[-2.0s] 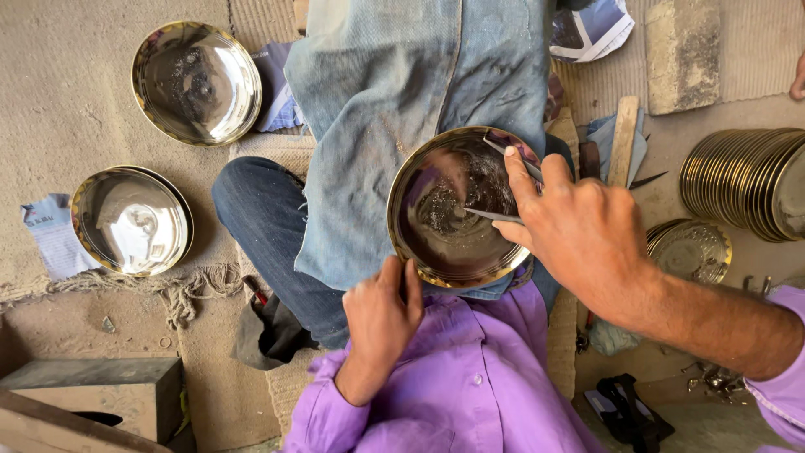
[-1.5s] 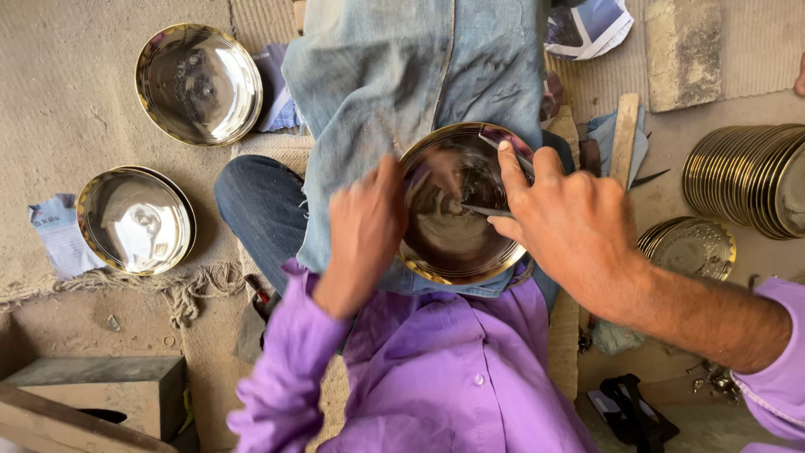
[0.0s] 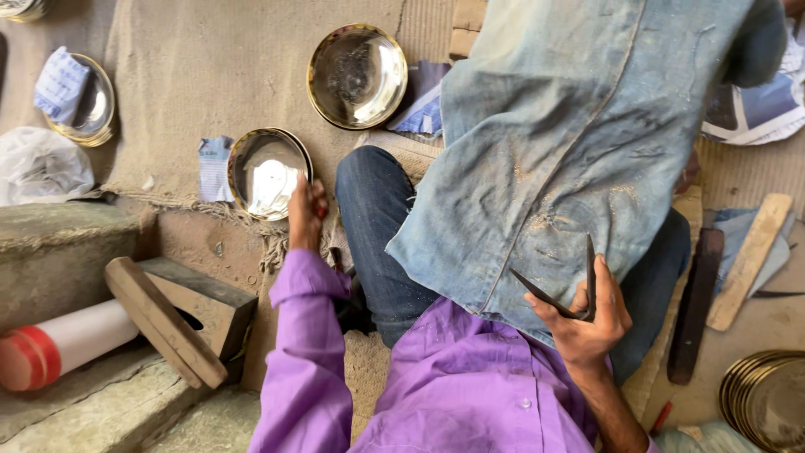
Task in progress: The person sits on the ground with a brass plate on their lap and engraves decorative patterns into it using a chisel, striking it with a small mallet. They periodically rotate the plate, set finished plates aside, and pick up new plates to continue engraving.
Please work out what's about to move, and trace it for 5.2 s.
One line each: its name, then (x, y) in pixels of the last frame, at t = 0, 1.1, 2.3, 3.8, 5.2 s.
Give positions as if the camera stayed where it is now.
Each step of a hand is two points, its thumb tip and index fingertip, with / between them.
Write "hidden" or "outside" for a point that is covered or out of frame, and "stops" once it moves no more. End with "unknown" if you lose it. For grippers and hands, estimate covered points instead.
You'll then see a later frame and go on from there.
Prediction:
metal divider compass: (572, 296) (693, 350) (620, 271) (615, 269) (629, 242)
shiny brass bowl: (269, 175) (457, 208) (579, 247) hidden (578, 249)
left hand: (292, 151)/(320, 172) (383, 230)/(384, 237) (573, 318)/(578, 276) unknown
right hand: (532, 293)/(599, 255) (636, 348)/(736, 304) (633, 316)/(629, 261) (631, 315)/(623, 259) (619, 291)/(633, 205)

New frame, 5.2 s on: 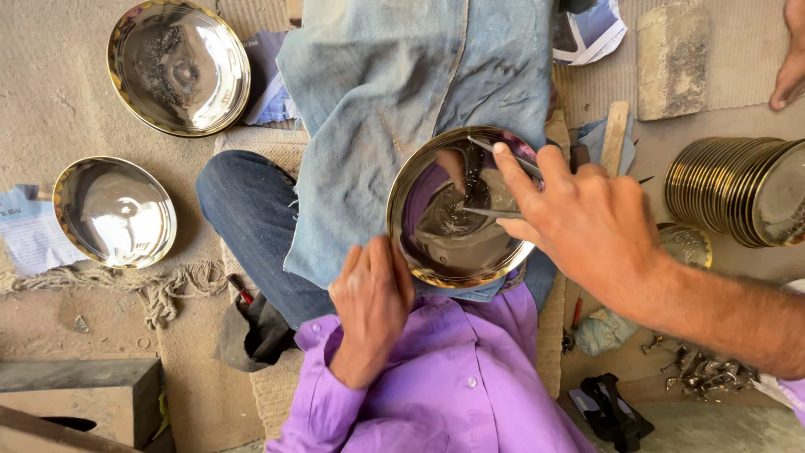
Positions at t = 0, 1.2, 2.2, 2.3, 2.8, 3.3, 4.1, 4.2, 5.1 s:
metal divider compass: (509, 186) (507, 196) (504, 198) (504, 200) (508, 200) (510, 202) (490, 247) (482, 249) (472, 246)
shiny brass bowl: (468, 208) (461, 213) (458, 213) (460, 214) (460, 215) (464, 214) (156, 108) (148, 82) (181, 71)
left hand: (395, 239)/(389, 250) (430, 158)/(426, 139) (393, 240)/(376, 251) (399, 187)/(379, 192) (399, 258)/(386, 274) (393, 224)/(381, 227) (171, 171)/(172, 177) (159, 138)/(147, 140) (153, 218)/(168, 217)
right hand: (513, 233)/(504, 150) (504, 238)/(509, 155) (497, 242)/(515, 163) (496, 242)/(514, 162) (500, 242)/(521, 169) (499, 246)/(526, 170) (454, 247)/(503, 197) (446, 249)/(495, 203) (435, 249)/(484, 199)

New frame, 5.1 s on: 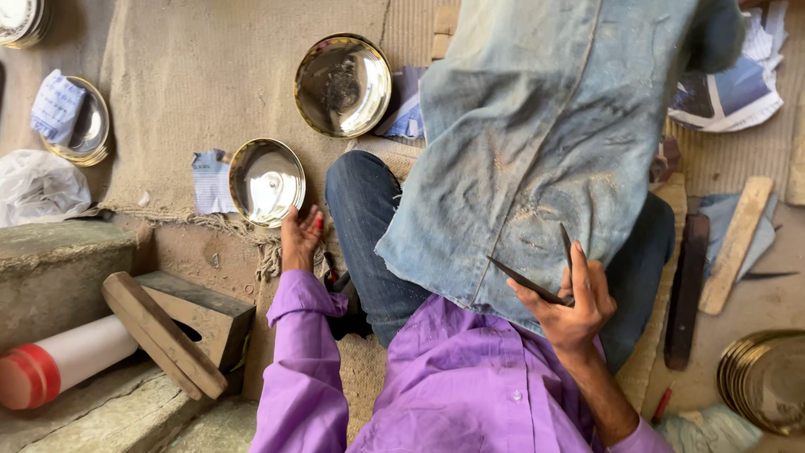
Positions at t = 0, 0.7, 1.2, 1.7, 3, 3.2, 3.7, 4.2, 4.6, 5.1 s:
metal divider compass: (553, 283) (676, 314) (627, 289) (606, 262) (578, 202) (550, 207) (577, 224) (556, 210) (595, 224) (598, 227)
shiny brass bowl: (267, 181) (461, 218) (558, 223) (555, 232) (551, 227) (554, 226) (552, 230) stops
left hand: (290, 197)/(300, 199) (385, 238)/(392, 243) (481, 210)/(484, 162) (552, 299)/(551, 265) (506, 245)/(519, 225) (493, 200)/(488, 177) (477, 243)/(472, 248) (505, 185)/(508, 173) (482, 254)/(464, 259) (479, 246)/(465, 257)
right hand: (515, 277)/(577, 240) (625, 326)/(709, 277) (614, 307)/(651, 255) (617, 293)/(620, 244) (617, 236)/(569, 186) (584, 220)/(538, 192) (599, 237)/(580, 174) (604, 219)/(566, 181) (592, 269)/(606, 189) (590, 272)/(607, 190)

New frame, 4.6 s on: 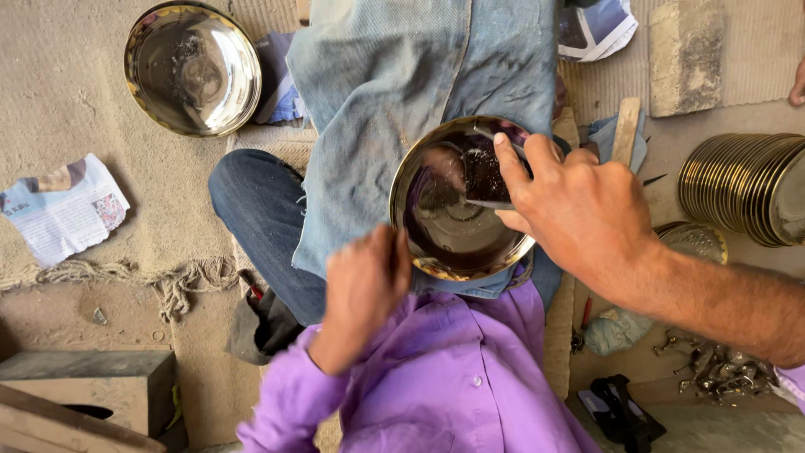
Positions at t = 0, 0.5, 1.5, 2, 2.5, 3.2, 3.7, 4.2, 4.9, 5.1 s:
metal divider compass: (506, 179) (509, 181) (506, 186) (508, 188) (520, 198) (746, 280) (775, 255) (708, 251) (575, 243) (581, 243)
shiny brass bowl: (468, 199) (468, 200) (470, 204) (468, 206) (466, 205) (455, 214) (455, 211) (460, 208) (392, 179) (393, 176)
patterned brass plate: hidden hidden hidden hidden hidden (804, 192) (794, 195) (684, 201) (476, 211) (473, 212)
left hand: (405, 232)/(388, 242) (399, 224)/(389, 239) (421, 151)/(416, 142) (410, 176)/(395, 170) (402, 253)/(392, 270) (373, 220)/(371, 231) (375, 217)/(374, 228) (379, 209)/(377, 219) (408, 230)/(391, 225) (396, 216)/(389, 220)
right hand: (512, 222)/(509, 141) (510, 226)/(510, 142) (506, 225)/(512, 147) (502, 231)/(513, 152) (501, 238)/(526, 163) (792, 272)/(766, 252) (797, 217)/(801, 221) unknown

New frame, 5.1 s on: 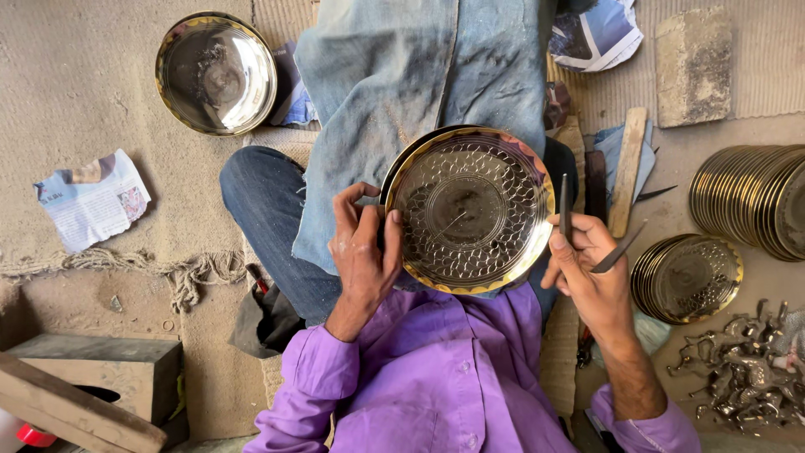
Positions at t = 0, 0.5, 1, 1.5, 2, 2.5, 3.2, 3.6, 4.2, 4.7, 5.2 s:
metal divider compass: (579, 245) (584, 255) (600, 241) (510, 226) (510, 227) (510, 228) (511, 229) (511, 229) (513, 230) (509, 231) (494, 218)
left hand: (394, 212)/(387, 216) (379, 202)/(374, 199) (414, 231)/(398, 215) (475, 263)/(466, 228) (477, 262)/(468, 219) stops
right hand: (552, 241)/(552, 221) (566, 293)/(587, 208) (608, 251)/(651, 227) (539, 267)/(577, 263) (533, 267)/(558, 260) (534, 268)/(556, 259) (533, 268)/(554, 262) (535, 268)/(555, 262) (536, 269)/(557, 266) (532, 267)/(555, 264) (513, 244)/(532, 237)

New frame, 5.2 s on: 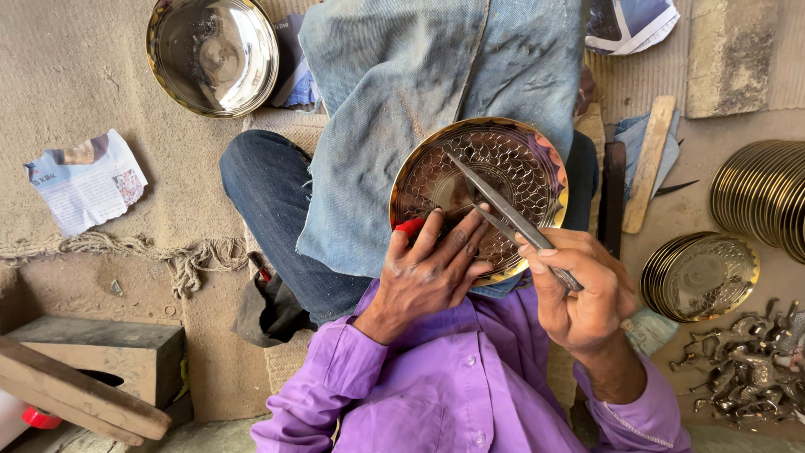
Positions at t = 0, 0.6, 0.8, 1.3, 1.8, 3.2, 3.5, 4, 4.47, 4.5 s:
metal divider compass: (516, 223) (527, 220) (531, 211) (533, 212) (545, 191) stops
left hand: (488, 261)/(482, 217) (483, 255)/(484, 217) (476, 243)/(477, 216) (481, 220)/(493, 183) (490, 212)/(501, 177) (491, 215)/(492, 189) stops
right hand: (535, 251)/(557, 246) (548, 246)/(549, 226) (561, 249)/(544, 222) (482, 244)/(525, 201) (499, 180)/(552, 187) (507, 161)/(551, 180) stops

